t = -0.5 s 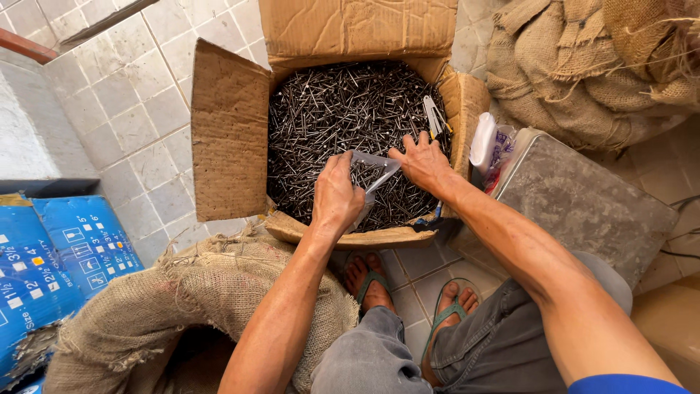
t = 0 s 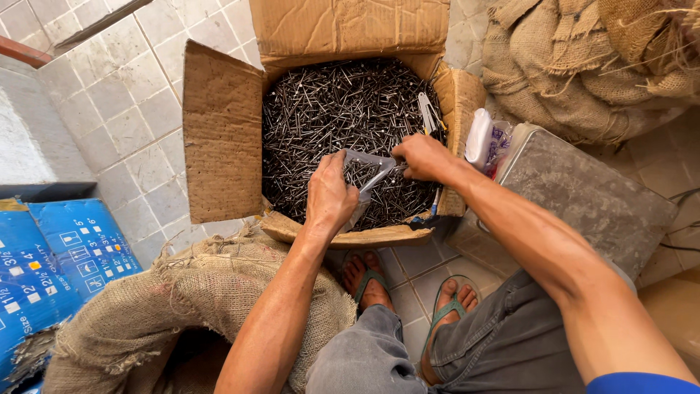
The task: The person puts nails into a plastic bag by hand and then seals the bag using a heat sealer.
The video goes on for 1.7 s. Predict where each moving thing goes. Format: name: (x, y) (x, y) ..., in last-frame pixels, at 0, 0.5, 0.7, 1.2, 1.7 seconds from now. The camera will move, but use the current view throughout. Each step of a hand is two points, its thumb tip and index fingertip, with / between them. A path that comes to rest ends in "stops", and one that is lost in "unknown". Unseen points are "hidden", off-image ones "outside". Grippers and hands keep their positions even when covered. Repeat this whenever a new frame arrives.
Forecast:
handful of dark nails: (402, 162) (371, 148) (356, 169) (363, 175) (363, 177)
right hand: (410, 170)/(398, 166) (377, 161)/(373, 144) (360, 172)/(350, 159) (387, 150)/(371, 147) (409, 167)/(394, 151)

